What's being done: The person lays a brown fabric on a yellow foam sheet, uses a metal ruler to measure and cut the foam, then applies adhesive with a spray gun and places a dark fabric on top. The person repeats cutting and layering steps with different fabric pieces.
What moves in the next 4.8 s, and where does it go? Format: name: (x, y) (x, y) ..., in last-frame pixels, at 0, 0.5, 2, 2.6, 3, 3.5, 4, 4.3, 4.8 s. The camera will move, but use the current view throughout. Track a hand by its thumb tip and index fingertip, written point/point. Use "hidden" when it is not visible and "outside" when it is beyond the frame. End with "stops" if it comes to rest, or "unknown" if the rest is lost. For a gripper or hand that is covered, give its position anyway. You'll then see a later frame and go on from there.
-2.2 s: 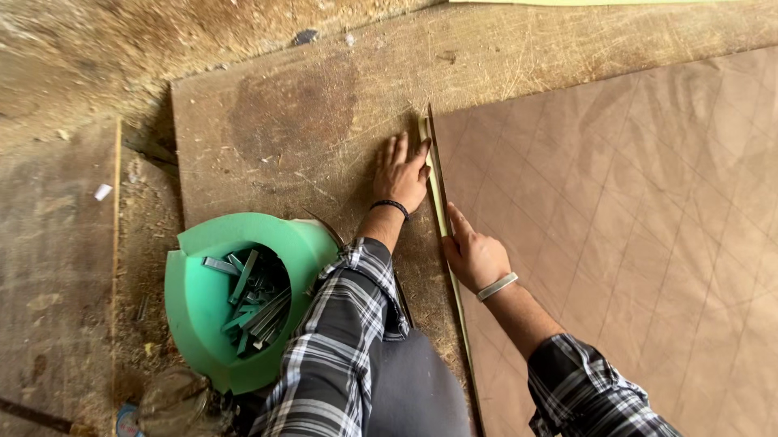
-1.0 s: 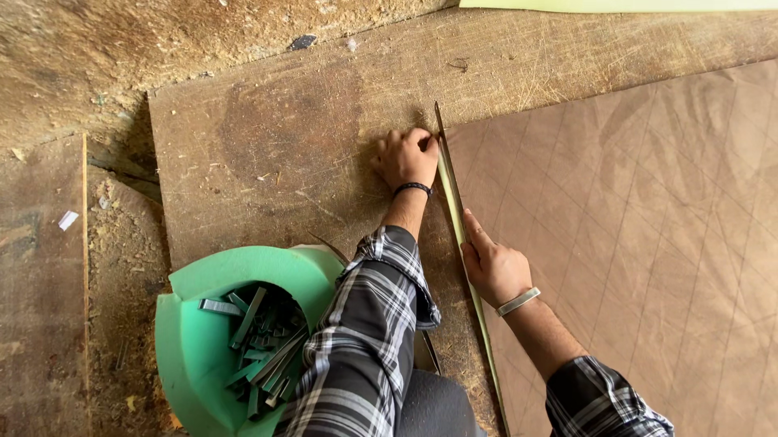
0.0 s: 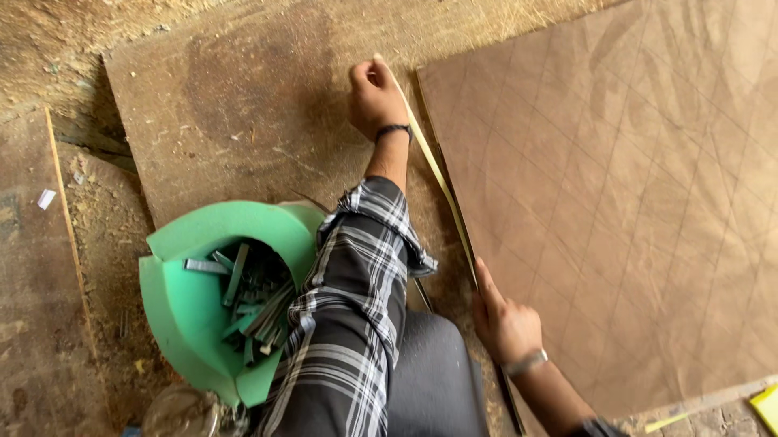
metal ruler: (467, 249) (485, 343) outside outside stops
thin yellow foam strip: (433, 166) (448, 176) hidden outside stops
brown fabric sheet with grid marks: (632, 206) (632, 206) (632, 206) (661, 182) (646, 212) (592, 210) (592, 210) (604, 197) (617, 266)
metal spray gun: (182, 415) (182, 415) (182, 415) (182, 415) (182, 415) (182, 415) (182, 415) (182, 415) (215, 397)
left hand: (380, 57)/(375, 65) (385, 21)/(391, 42) (733, 293)/(730, 244) (744, 316)/(740, 269) (758, 297)/(721, 282) (472, 307)/(468, 300) (525, 359)/(516, 346) (468, 401)/(465, 381) outside
right hand: (479, 303)/(486, 264) (496, 417)/(507, 376) outside outside outside (643, 357)/(628, 334) (603, 201)/(596, 180) (523, 148)/(519, 132) (452, 365)/(440, 351)

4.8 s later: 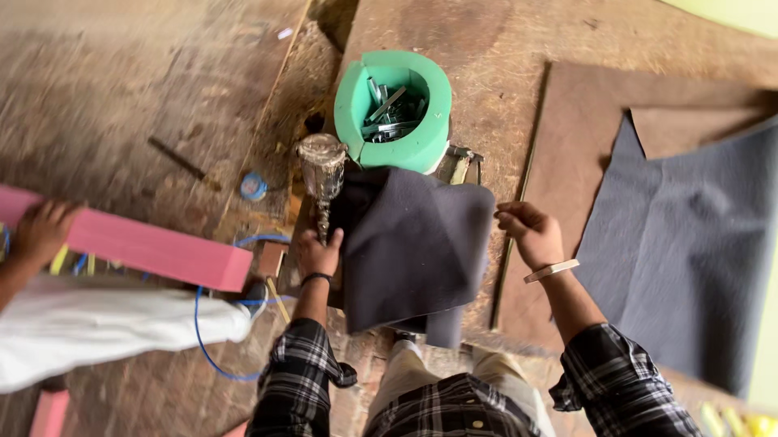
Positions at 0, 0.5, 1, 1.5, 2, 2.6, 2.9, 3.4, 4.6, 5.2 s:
metal spray gun: (322, 182) (343, 171) (699, 276) outside outside outside outside outside outside (768, 308)
blue air hose: (213, 362) (213, 362) outside (716, 396) (774, 367) outside outside outside outside (191, 356)
left hand: (337, 232)/(311, 232) (344, 241)/(337, 240) (577, 358)/(574, 298) (605, 373)/(594, 366) (668, 362)/(656, 356) (729, 412)/(712, 402) outside/(697, 435) outside outside (619, 399)/(623, 358)
right hand: (501, 217)/(497, 210) (402, 265)/(414, 244) (598, 292)/(641, 276) outside outside outside outside outside outside (701, 345)/(719, 316)

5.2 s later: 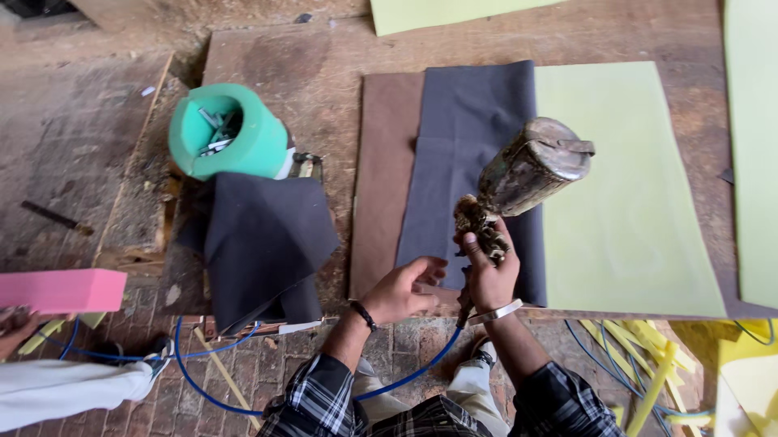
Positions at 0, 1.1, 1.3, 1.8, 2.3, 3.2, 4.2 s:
brown fabric sheet with grid marks: (447, 182) (447, 182) (447, 182) (475, 176) (560, 179) (547, 189) (512, 152)
metal spray gun: (511, 194) (200, 193) (187, 165) stops
left hand: (439, 304)/(443, 272) (228, 251)/(209, 239) (209, 230)/(186, 219) (414, 245)/(417, 240) (546, 252)/(548, 221) (659, 230)/(669, 211) (599, 106)/(593, 99)
right hand: (472, 236)/(490, 213) (363, 255)/(373, 245) (417, 258)/(440, 240) (496, 236)/(502, 233) outside (605, 266)/(613, 244) (581, 108)/(588, 83)

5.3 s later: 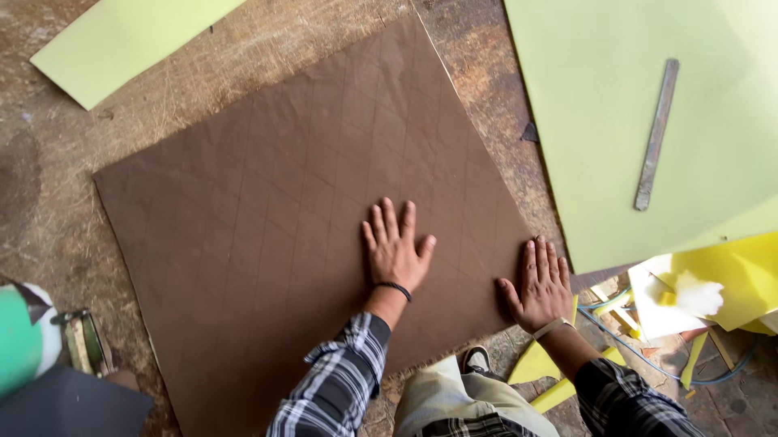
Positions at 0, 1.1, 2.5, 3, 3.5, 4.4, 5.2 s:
metal ruler: (656, 134) (656, 134) (656, 134) (656, 134) (656, 134) (656, 134) outside
brown fabric sheet with grid marks: (316, 231) (332, 221) outside outside outside hidden hidden
cut yellow foam panel: hidden (376, 318) outside hidden hidden hidden hidden
left hand: (432, 240)/(408, 204) (251, 381)/(215, 380) outside outside outside/(533, 431) (506, 312)/(506, 306) (626, 344)/(638, 343)
right hand: (503, 278)/(533, 241) (417, 304)/(418, 305) outside outside outside (676, 313)/(696, 293) (706, 269)/(733, 260)

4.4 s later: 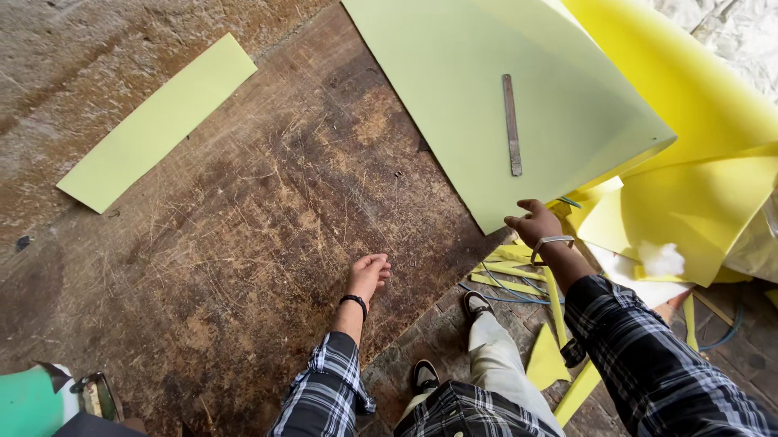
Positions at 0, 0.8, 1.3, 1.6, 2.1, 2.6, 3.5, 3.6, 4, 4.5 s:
metal ruler: (512, 125) (516, 129) (512, 154) (477, 181) (360, 213) (269, 264) (274, 212) (259, 202) (247, 204) (245, 209)
large pale yellow foam sheet: (511, 91) (511, 91) (525, 94) (487, 127) (439, 142) (352, 189) (352, 200) (329, 184) stops
left hand: (382, 256)/(385, 255) (467, 249)/(477, 247) (449, 163)/(440, 177) (388, 209)/(394, 221) (291, 248)/(305, 250) (160, 386)/(175, 386) (164, 388)/(124, 397) (171, 353)/(136, 354) (143, 191)/(118, 180) (125, 148)/(93, 131)
right hand: (507, 220)/(523, 203) (508, 179)/(528, 168) (532, 197)/(529, 192) (529, 201)/(523, 195) (410, 238)/(405, 221) (311, 278)/(300, 267) (311, 232)/(314, 221) (294, 224)/(297, 210) (277, 222)/(275, 189) (278, 225)/(277, 192)

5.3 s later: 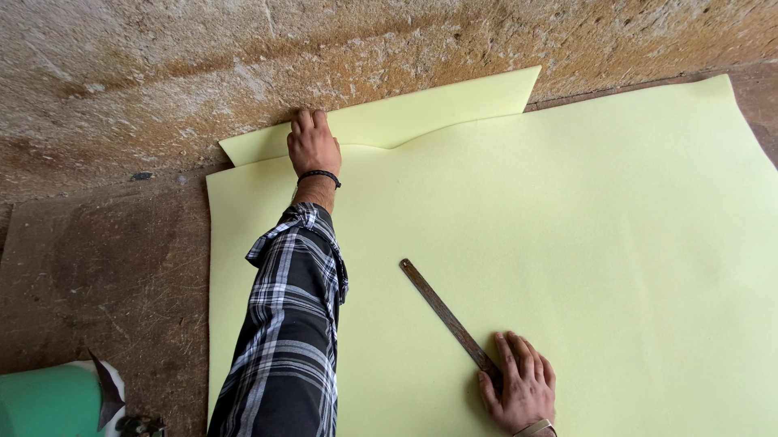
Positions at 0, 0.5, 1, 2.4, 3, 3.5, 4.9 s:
metal ruler: (452, 323) (457, 321) (450, 326) (445, 322) (533, 431) outside hidden
large pale yellow foam sheet: (498, 285) (498, 285) (498, 285) (498, 285) (498, 285) (526, 309) outside
wide yellow foam offcut: (389, 119) (393, 117) (388, 117) (460, 319) outside hidden hidden
left hand: (329, 136)/(318, 116) (329, 140)/(321, 126) (328, 137)/(320, 114) (432, 365)/(421, 348) outside outside outside
right hand: (484, 372)/(502, 333) (485, 370)/(504, 330) (481, 378)/(501, 339) (477, 373)/(495, 334) outside outside outside

